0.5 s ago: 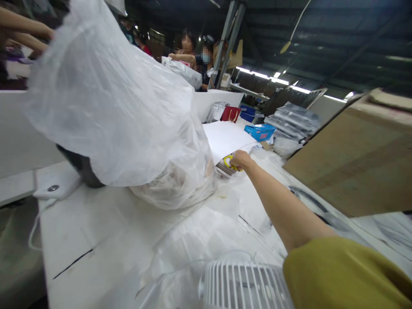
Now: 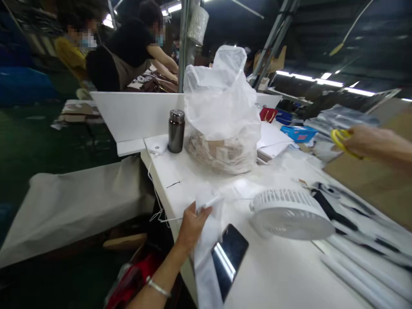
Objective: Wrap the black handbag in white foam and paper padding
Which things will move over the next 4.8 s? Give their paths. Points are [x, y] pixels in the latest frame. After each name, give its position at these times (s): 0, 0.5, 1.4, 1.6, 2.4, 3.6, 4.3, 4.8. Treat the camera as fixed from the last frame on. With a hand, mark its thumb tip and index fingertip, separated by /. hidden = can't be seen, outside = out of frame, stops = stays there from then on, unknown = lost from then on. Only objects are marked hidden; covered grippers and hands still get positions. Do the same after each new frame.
stack of white foam sheets: [207, 245] outside outside outside outside outside outside outside

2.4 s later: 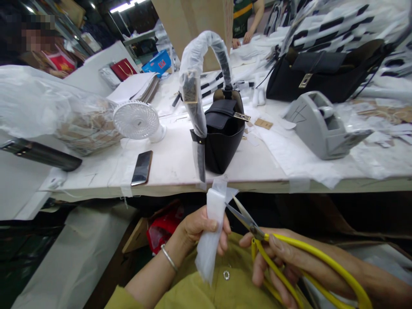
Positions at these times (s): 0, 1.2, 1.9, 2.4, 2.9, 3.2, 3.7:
yellow-handled scissors: [269, 243] [264, 238] [266, 251] [249, 248] [276, 221] [251, 234] [242, 254]
stack of white foam sheets: [211, 233] [218, 220] [215, 222] [215, 235] [208, 224] [213, 227] [213, 226]
left hand: [215, 225]/[228, 232] [232, 232]/[233, 246] [219, 240]/[222, 257] [224, 258]/[222, 273] [214, 225]/[226, 232] [225, 218]/[237, 210] [226, 235]/[233, 241]
right hand: [265, 235]/[240, 249] [268, 243]/[237, 236] [264, 252]/[240, 249] [246, 244]/[231, 251] [267, 230]/[261, 192] [253, 247]/[246, 215] [260, 219]/[256, 224]

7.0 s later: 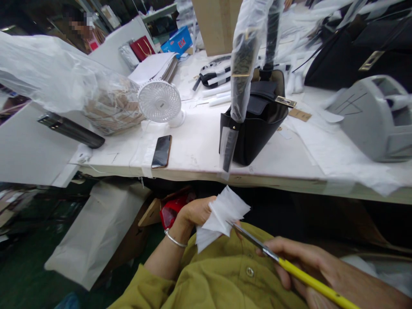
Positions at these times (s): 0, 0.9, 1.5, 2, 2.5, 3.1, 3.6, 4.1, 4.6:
yellow-handled scissors: [283, 262] [284, 257] [279, 252] [279, 240] [274, 240] [295, 212] [334, 204] [377, 195] outside
stack of white foam sheets: [221, 216] [216, 208] [220, 211] [234, 210] [240, 211] [247, 212] [276, 217] [297, 207] [327, 218]
left hand: [230, 240]/[233, 231] [235, 221]/[231, 222] [234, 226]/[232, 225] [244, 232]/[245, 229] unknown
right hand: [309, 292]/[265, 255] [306, 295]/[263, 250] [291, 285]/[258, 247] [272, 258]/[254, 224] [288, 237]/[257, 233] [270, 221]/[283, 192] [298, 199]/[316, 185] [338, 186]/[353, 178] [383, 199]/[408, 185]

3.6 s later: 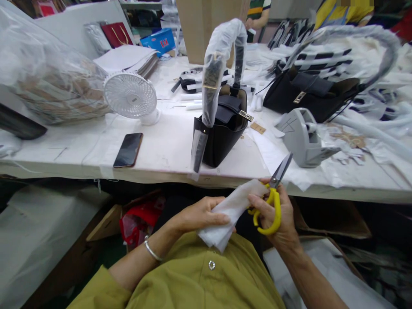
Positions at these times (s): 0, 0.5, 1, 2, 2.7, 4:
yellow-handled scissors: [272, 197] [297, 190] [328, 200] [273, 209] [298, 207] outside
stack of white foam sheets: [233, 212] [249, 202] [268, 210] [240, 185] [271, 188] hidden
white foam strip: hidden hidden hidden hidden [250, 221] [250, 197]
left hand: [233, 222]/[237, 213] [225, 202]/[237, 213] [232, 225]/[238, 224] [251, 192]/[250, 191] [261, 227]/[261, 215] [242, 217]/[253, 210]
right hand: [250, 195]/[263, 184] [276, 184]/[286, 179] [300, 193]/[313, 183] [261, 200]/[269, 193] [280, 202]/[291, 192] [393, 155]/outside

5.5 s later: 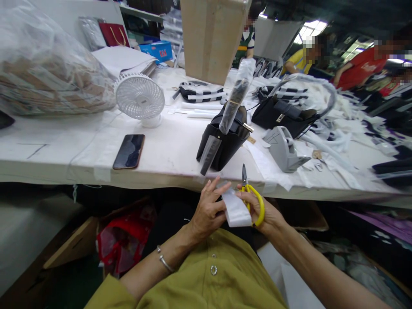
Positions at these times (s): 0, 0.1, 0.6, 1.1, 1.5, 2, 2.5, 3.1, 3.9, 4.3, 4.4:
yellow-handled scissors: [250, 198] [247, 202] [252, 189] [245, 181] [251, 178] [254, 178] [240, 185] [251, 219] [237, 218] stops
white foam strip: [236, 209] [225, 199] [220, 208] [226, 208] [230, 201] [232, 202] [221, 198] [200, 197] [199, 205] stops
left hand: [230, 211]/[235, 207] [229, 206]/[230, 197] [220, 207]/[225, 202] [222, 211]/[227, 206] [228, 213]/[226, 209] [229, 216]/[227, 211] [219, 185]/[229, 201] [197, 189]/[201, 199] [196, 204]/[199, 215] [201, 208]/[205, 218] [199, 207]/[204, 216]
right hand: [235, 194]/[238, 188] [237, 196]/[238, 191] [237, 193]/[243, 177] [237, 185]/[240, 170] [241, 180]/[250, 167] [240, 179]/[251, 166] [233, 186]/[236, 170] [249, 223]/[230, 214] [236, 209]/[217, 219] [235, 209]/[213, 211] [234, 214]/[214, 208]

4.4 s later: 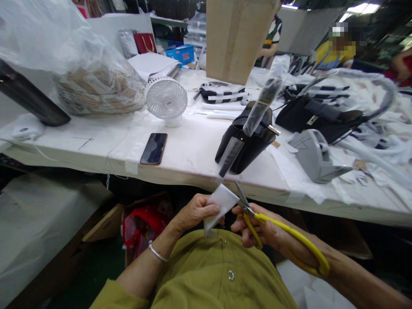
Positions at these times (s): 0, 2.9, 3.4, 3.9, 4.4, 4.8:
yellow-handled scissors: [262, 223] [365, 191] [341, 171] [249, 126] [87, 48] [91, 77]
white foam strip: [220, 207] hidden hidden [156, 165] [64, 162] [66, 147]
right hand: [259, 221]/[234, 212] [370, 191]/[371, 184] [342, 172]/[344, 157] unknown

